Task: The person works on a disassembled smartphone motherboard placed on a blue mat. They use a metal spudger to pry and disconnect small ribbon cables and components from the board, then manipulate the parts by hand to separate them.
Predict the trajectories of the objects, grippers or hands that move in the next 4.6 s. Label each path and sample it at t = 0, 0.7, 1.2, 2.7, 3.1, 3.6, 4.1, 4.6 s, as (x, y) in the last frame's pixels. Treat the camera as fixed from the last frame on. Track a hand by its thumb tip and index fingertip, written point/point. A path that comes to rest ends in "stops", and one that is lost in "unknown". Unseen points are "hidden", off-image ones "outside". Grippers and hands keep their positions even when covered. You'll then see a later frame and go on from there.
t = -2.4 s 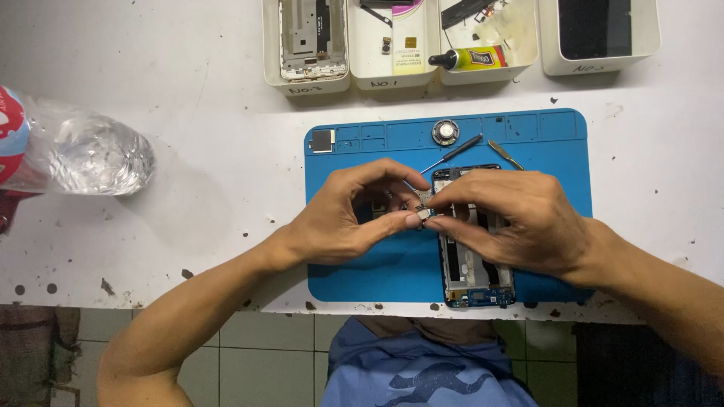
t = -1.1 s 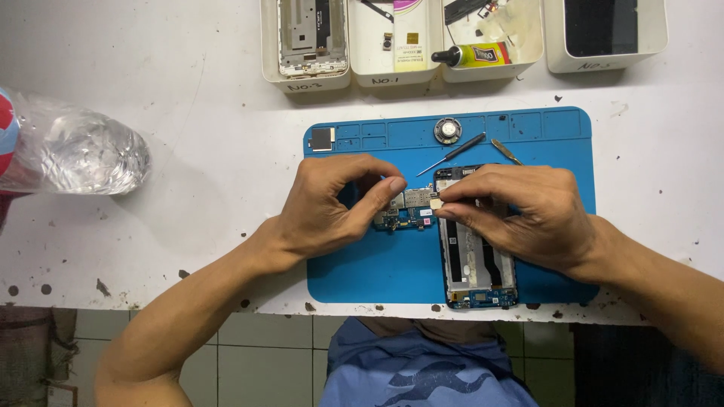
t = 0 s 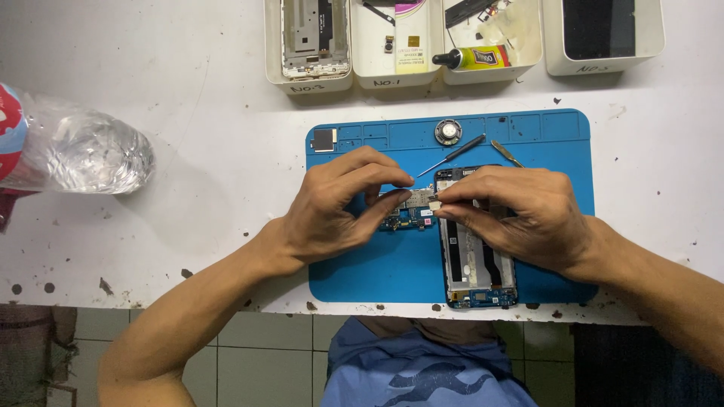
small phone camera module: (434, 205) (430, 208) (427, 206) (429, 207) (427, 207) (425, 212) (425, 211) (419, 217)
left hand: (406, 197)/(410, 184) (408, 201)/(420, 194) (416, 213)/(418, 202) (420, 213)/(423, 209) (413, 203)/(425, 207) (416, 210)/(421, 213) (416, 210)/(423, 216) (412, 214)/(412, 220)
right hand: (440, 220)/(441, 196) (434, 219)/(440, 201) (433, 223)/(435, 199) (433, 216)/(435, 198) (435, 216)/(433, 196) (431, 222)/(429, 201) (433, 221)/(431, 200) (425, 222)/(425, 209)

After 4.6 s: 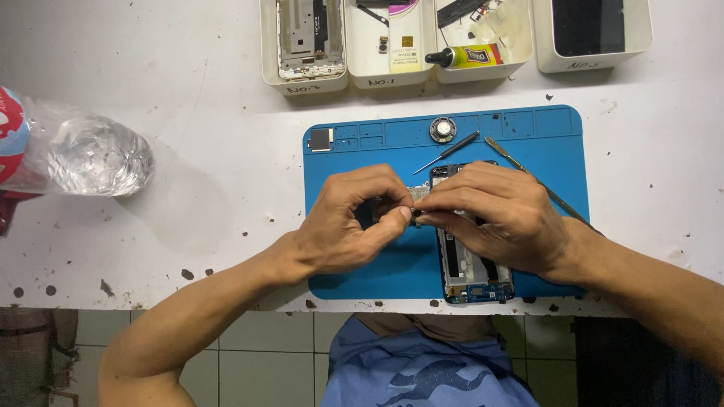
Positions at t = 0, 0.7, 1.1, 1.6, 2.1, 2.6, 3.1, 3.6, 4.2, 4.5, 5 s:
small phone camera module: (415, 213) (425, 200) (422, 206) (421, 207) (408, 200) (398, 212) hidden hidden (405, 222) stops
blue smartphone motherboard: (395, 205) (395, 205) (395, 205) (395, 205) (395, 205) (399, 207) (399, 195) (398, 187) stops
brass-coloured metal spudger: (541, 185) (541, 185) (541, 185) (541, 185) (541, 185) (541, 185) (541, 185) (541, 185) (541, 185) (544, 205) (463, 140)
left hand: (409, 209)/(408, 216) (409, 195)/(415, 194) (416, 209)/(422, 193) (418, 211)/(421, 195) (404, 203)/(407, 188) (394, 211)/(409, 212) (394, 229)/(402, 227) (399, 222)/(401, 226) (401, 228)/(407, 219) (399, 230)/(398, 220) (400, 234)/(397, 222)
right hand: (421, 218)/(421, 204) (423, 211)/(430, 193) (421, 216)/(432, 200) (421, 217)/(427, 199) (429, 227)/(426, 172) (423, 228)/(413, 178) (420, 219)/(414, 173) (417, 210)/(415, 171) (545, 219)/(561, 186) (564, 231)/(574, 225) (443, 192)/(438, 166)

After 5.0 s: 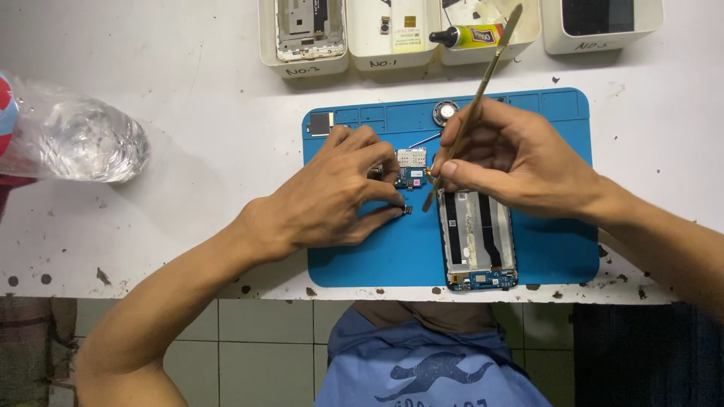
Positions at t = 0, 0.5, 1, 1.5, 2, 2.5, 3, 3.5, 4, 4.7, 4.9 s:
brass-coloured metal spudger: (473, 109) (463, 118) stops
right hand: (447, 175)/(442, 148) (430, 177)/(433, 158) (430, 178)/(431, 162) (428, 177)/(430, 159) stops

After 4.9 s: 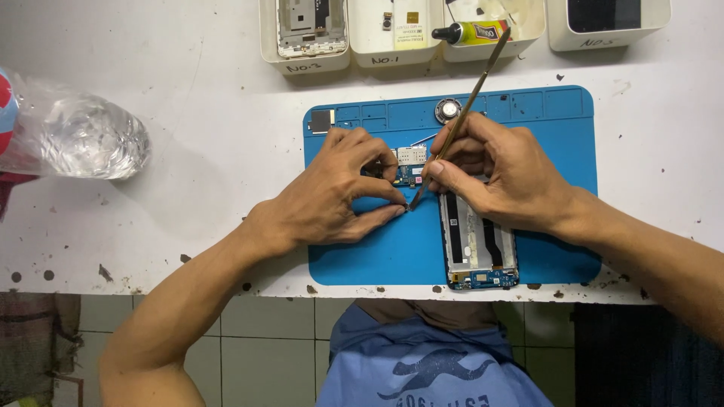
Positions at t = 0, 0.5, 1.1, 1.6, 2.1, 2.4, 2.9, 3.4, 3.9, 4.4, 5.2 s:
brass-coloured metal spudger: (462, 118) (462, 119) (460, 119) (483, 105) (478, 127) (478, 128) (477, 132) (479, 127) (480, 123) (477, 129) (472, 125)
right hand: (429, 172)/(434, 156) (428, 174)/(433, 155) (429, 175)/(431, 158) (438, 176)/(448, 143) (436, 190)/(449, 157) (433, 190)/(448, 162) (436, 194)/(444, 169) (436, 189)/(448, 161) (440, 185)/(455, 159) (437, 192)/(447, 167) (432, 192)/(441, 164)

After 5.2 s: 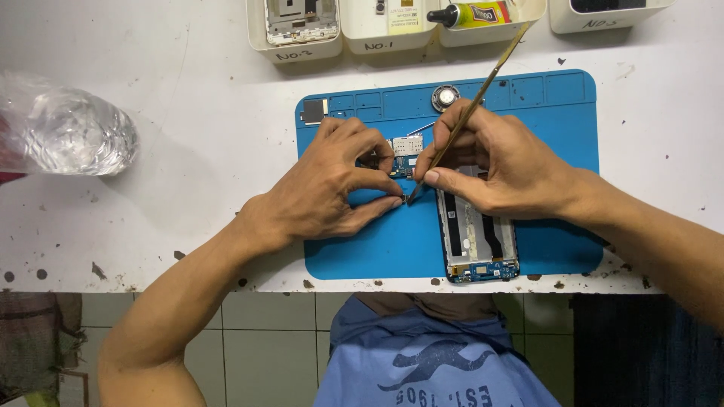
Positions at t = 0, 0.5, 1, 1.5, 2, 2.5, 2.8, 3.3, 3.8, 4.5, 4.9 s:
brass-coloured metal spudger: (469, 112) (476, 102) (471, 109) (468, 109) (466, 111) (468, 110) (487, 90) (420, 186) (430, 180) (428, 177) (515, 106)
right hand: (429, 182)/(438, 153) (433, 171)/(447, 139) (425, 177)/(439, 147) (424, 179)/(439, 147) (424, 180)/(434, 149) (423, 178)/(436, 148) (447, 152)/(458, 131) (429, 214)/(420, 196) (424, 201)/(423, 203) (425, 200)/(427, 200) (490, 147)/(497, 195)

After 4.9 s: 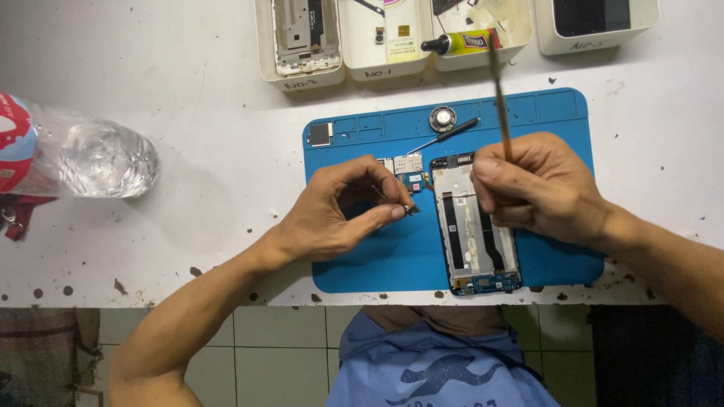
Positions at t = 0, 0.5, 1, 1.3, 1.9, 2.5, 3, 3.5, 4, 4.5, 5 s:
small phone camera module: (412, 209) (412, 215) (413, 214) (413, 218) (414, 224) (414, 222) (417, 231) (408, 228) (407, 221) stops
brass-coloured metal spudger: (503, 127) (447, 197) (452, 251) (453, 263) (450, 265) (447, 247) (436, 237) (534, 133) (528, 194) (524, 196) (526, 203)
left hand: (402, 211)/(396, 200) (407, 220)/(400, 207) (406, 221)/(406, 207) (407, 225)/(412, 216) (408, 229)/(413, 222) (411, 236)/(414, 220) (416, 245)/(416, 231) (395, 228)/(404, 227) (407, 225)/(400, 215) stops
right hand: (482, 165)/(492, 210) (424, 222)/(415, 213) (428, 224)/(426, 215) (432, 229)/(423, 218) (425, 235)/(423, 224) (418, 236)/(424, 214) (422, 244)/(422, 230) (500, 173)/(437, 185) (454, 221)/(449, 210) (457, 220)/(459, 209) (457, 222)/(461, 214)

